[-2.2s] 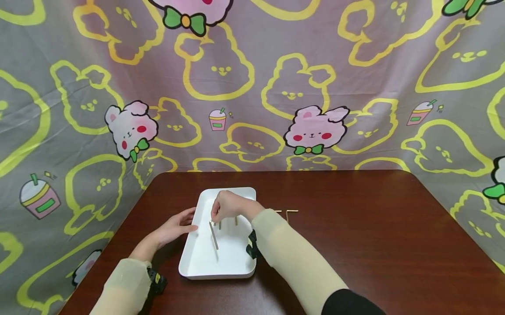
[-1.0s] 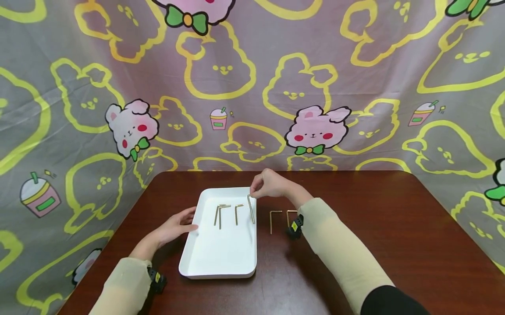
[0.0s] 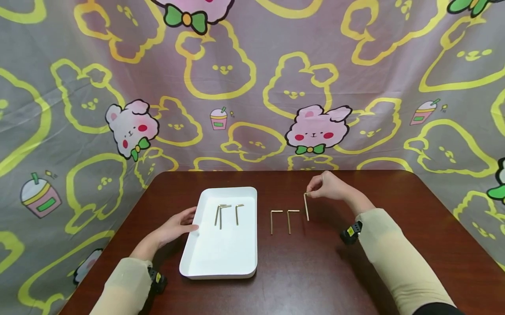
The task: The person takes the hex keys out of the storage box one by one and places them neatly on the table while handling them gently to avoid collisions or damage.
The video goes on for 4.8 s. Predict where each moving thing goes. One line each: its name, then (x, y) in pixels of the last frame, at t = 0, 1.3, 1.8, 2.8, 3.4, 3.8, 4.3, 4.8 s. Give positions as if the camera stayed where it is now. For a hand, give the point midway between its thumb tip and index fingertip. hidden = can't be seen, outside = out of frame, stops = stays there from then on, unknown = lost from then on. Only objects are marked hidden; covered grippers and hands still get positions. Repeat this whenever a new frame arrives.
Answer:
brass hex key: (306, 207) (310, 222) stops
right hand: (307, 196) (313, 212) (312, 211) (287, 198) (255, 197) (239, 199) (231, 203) (235, 206)

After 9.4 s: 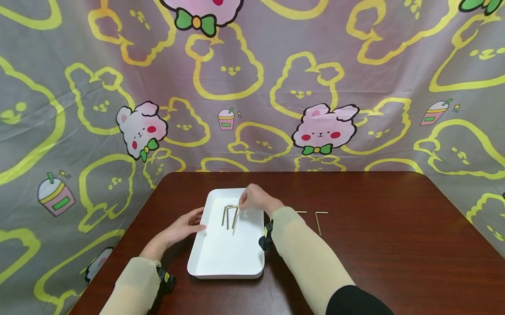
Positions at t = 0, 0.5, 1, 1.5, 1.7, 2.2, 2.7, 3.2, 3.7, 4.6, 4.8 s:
brass hex key: (234, 218) (236, 211) (237, 208) (246, 201) (253, 199) (277, 190) (302, 187) (327, 196) (342, 204) (338, 222) (337, 223)
right hand: (240, 209) (242, 203) (243, 200) (251, 193) (258, 190) (282, 183) (307, 179) (332, 188) (348, 196) (343, 212) (341, 214)

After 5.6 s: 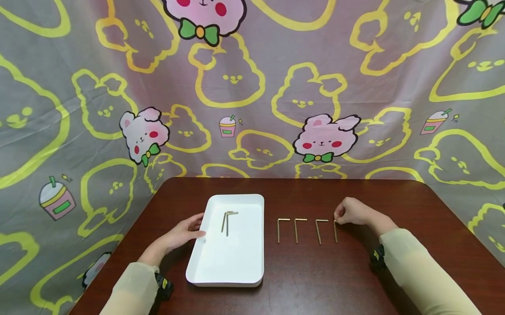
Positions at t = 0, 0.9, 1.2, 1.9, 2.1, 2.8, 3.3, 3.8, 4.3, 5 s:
brass hex key: (227, 225) (227, 225) (227, 225) (227, 225) (227, 225) (227, 225) (227, 225) (227, 225) (225, 231) (227, 235)
right hand: (340, 222) (329, 214) (309, 206) (261, 204) (253, 204) (228, 210) (229, 216) (232, 218) (233, 221) (232, 224)

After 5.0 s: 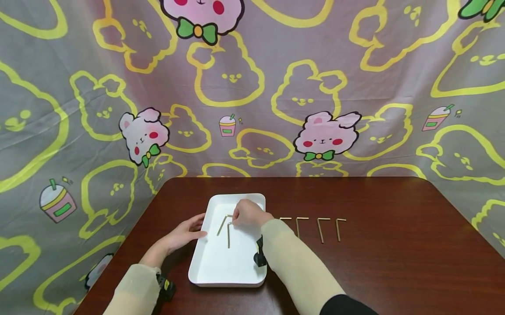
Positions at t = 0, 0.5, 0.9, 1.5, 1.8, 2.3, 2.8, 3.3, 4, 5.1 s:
brass hex key: (229, 235) (227, 234) (226, 229) (228, 218) (231, 215) (244, 210) (261, 210) (286, 206) (330, 210) (355, 230)
right hand: (234, 224) (234, 222) (234, 217) (236, 208) (238, 205) (250, 200) (267, 199) (292, 196) (338, 201) (362, 221)

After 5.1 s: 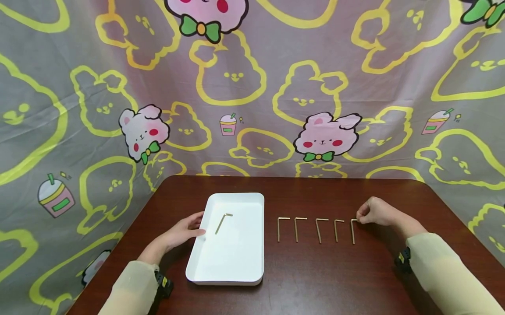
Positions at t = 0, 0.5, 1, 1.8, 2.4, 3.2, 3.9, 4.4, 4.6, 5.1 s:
right hand: (360, 222) (359, 223) (358, 223) (316, 203) (281, 193) (242, 191) (225, 206) (223, 215) (225, 216) (225, 219)

